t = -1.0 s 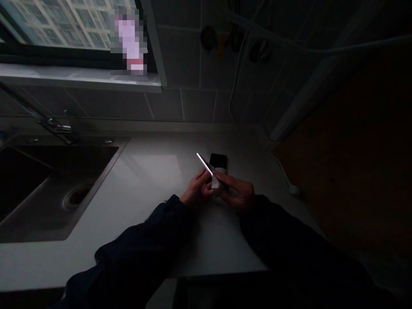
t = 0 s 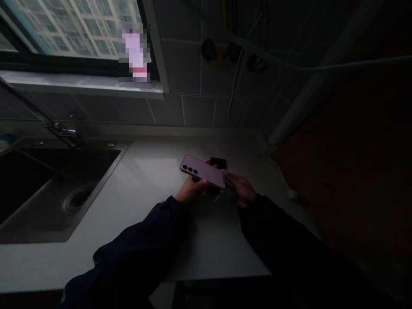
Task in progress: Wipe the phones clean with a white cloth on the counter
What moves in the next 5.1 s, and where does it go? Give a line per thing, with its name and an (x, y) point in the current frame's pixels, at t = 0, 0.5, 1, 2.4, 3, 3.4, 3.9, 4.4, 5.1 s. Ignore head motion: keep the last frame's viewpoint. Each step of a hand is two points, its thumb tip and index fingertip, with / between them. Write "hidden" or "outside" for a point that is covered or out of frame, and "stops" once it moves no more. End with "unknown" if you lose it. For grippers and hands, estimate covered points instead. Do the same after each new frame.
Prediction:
lilac smartphone: (203, 172) (212, 176) (213, 188) (211, 182) (213, 191) (210, 183) (212, 192) (211, 184) (212, 185)
white cloth: (223, 191) (215, 180) (217, 172) (213, 177) (218, 173) (211, 184) (217, 173) (212, 184) (213, 181)
left hand: (208, 179)/(209, 162) (200, 168)/(219, 175) (203, 171)/(226, 185) (197, 170)/(221, 180) (203, 174)/(228, 190) (197, 171)/(220, 181) (205, 174)/(229, 193) (197, 171)/(221, 181) (199, 171)/(221, 181)
right hand: (226, 170)/(221, 174) (216, 196)/(209, 179) (217, 189)/(214, 169) (207, 209)/(201, 189) (214, 191)/(214, 169) (205, 217)/(198, 198) (215, 190)/(214, 169) (209, 208)/(201, 194) (207, 210)/(201, 192)

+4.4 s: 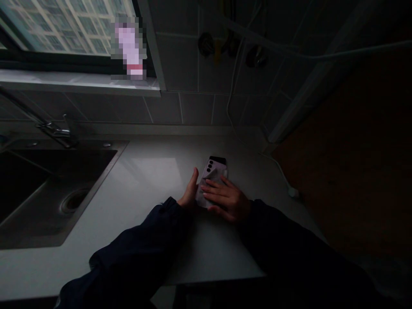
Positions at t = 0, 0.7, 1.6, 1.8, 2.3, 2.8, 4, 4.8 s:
lilac smartphone: (210, 184) (212, 184) (214, 192) (214, 192) (207, 182) (212, 190) (214, 192) (211, 184)
white cloth: (212, 184) (213, 181) (217, 172) (217, 173) (212, 183) (216, 175) (217, 173) (208, 191)
left hand: (197, 170)/(221, 180) (198, 171)/(221, 180) (206, 174)/(229, 187) (205, 174)/(229, 188) (194, 170)/(219, 177) (202, 173)/(227, 184) (204, 175)/(229, 190) (196, 171)/(221, 176)
right hand: (209, 208)/(201, 194) (207, 211)/(200, 192) (214, 191)/(214, 168) (215, 189)/(214, 167) (210, 207)/(203, 194) (215, 189)/(213, 173) (218, 183)/(217, 166) (210, 206)/(203, 187)

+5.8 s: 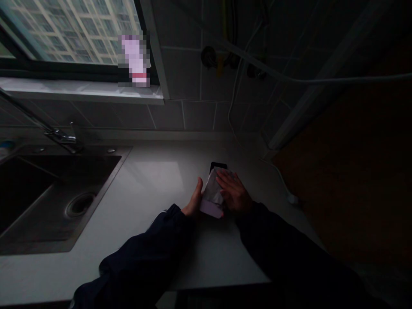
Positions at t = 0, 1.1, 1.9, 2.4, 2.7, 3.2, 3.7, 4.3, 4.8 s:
lilac smartphone: (215, 195) (215, 195) (214, 196) (215, 197) (214, 197) (215, 199) (214, 197) (209, 189) (209, 187)
white cloth: (216, 185) (218, 185) (216, 185) (217, 183) (217, 185) (218, 184) (217, 186) (207, 202) (209, 199)
right hand: (221, 192)/(214, 178) (221, 191)/(217, 174) (217, 197)/(215, 176) (217, 197)/(214, 176) (214, 202)/(211, 181) (215, 198)/(213, 178) (215, 201)/(210, 182) (209, 226)/(201, 211) (210, 223)/(201, 206)

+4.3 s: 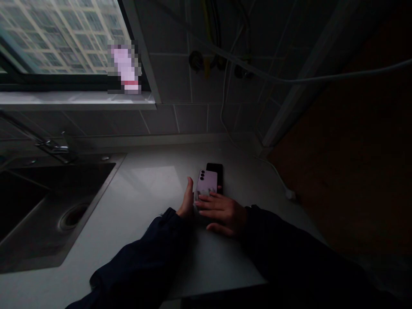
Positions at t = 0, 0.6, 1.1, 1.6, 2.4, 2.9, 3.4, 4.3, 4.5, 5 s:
lilac smartphone: (206, 191) (205, 189) (211, 190) (219, 192) (218, 192) (212, 193) (205, 191) (206, 189) (210, 191) (212, 193)
white cloth: (204, 203) (205, 200) (218, 181) (225, 184) (226, 182) (218, 179) (213, 191) (209, 183) (213, 179) (216, 174)
right hand: (206, 228)/(198, 213) (207, 225)/(198, 208) (220, 195)/(223, 170) (232, 191)/(224, 174) (228, 189)/(224, 172) (218, 194)/(218, 172) (219, 196)/(210, 188) (211, 209)/(205, 186) (214, 204)/(208, 181) (218, 198)/(210, 182)

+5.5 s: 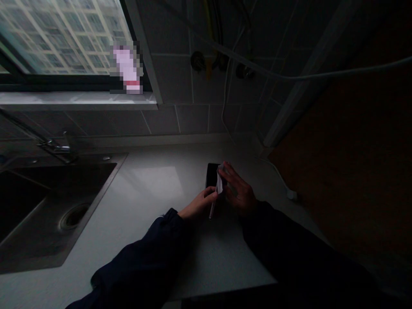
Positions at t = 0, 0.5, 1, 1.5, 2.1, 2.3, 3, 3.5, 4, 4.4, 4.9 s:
lilac smartphone: (215, 194) (214, 192) (212, 191) (211, 190) (211, 190) (211, 190) (214, 193) (213, 191) (214, 193) (216, 193) (203, 185)
white cloth: (220, 179) (221, 183) (220, 185) (218, 184) (218, 181) (219, 181) (224, 176) (222, 177) (222, 175) (223, 179) (229, 180)
left hand: (217, 193)/(220, 191) (216, 190)/(220, 193) (213, 188)/(219, 196) (211, 185)/(219, 195) (210, 185)/(219, 196) (210, 184)/(220, 198) (215, 188)/(220, 200) (214, 187)/(220, 199) (216, 189)/(220, 199) (219, 191)/(223, 196) unknown
right hand: (224, 186)/(219, 170) (223, 184)/(218, 174) (221, 187)/(218, 173) (222, 189)/(219, 177) (220, 191)/(215, 174) (221, 190)/(216, 175) (224, 188)/(217, 177) (226, 185)/(220, 170) (225, 190)/(219, 180) (226, 189)/(221, 183) (229, 180)/(228, 178)

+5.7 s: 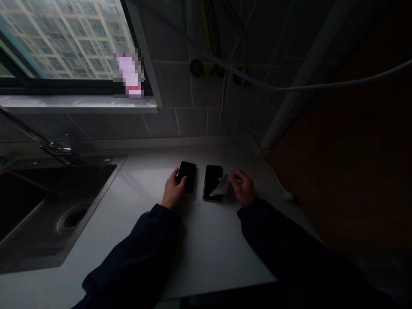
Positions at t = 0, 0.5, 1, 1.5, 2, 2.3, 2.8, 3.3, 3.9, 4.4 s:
white cloth: (221, 185) (223, 184) (224, 185) (224, 186) (226, 186) (224, 184) (224, 184) (223, 185) (231, 181) (231, 190)
left hand: (188, 176)/(181, 168) (189, 180)/(182, 172) (197, 184)/(182, 174) (194, 186)/(181, 174) (195, 185)/(180, 173) (205, 182)/(202, 173) (205, 178)/(203, 175) (214, 185)/(210, 177) (197, 175)/(209, 174) (199, 179)/(216, 180)
right hand: (229, 175)/(230, 178) (233, 172)/(231, 175) (232, 172)/(229, 175) (231, 173)/(230, 179) (232, 173)/(232, 179) (234, 172)/(230, 174) (232, 174)/(230, 176) (230, 175)/(227, 176) (235, 169)/(237, 176) (226, 173)/(229, 178)

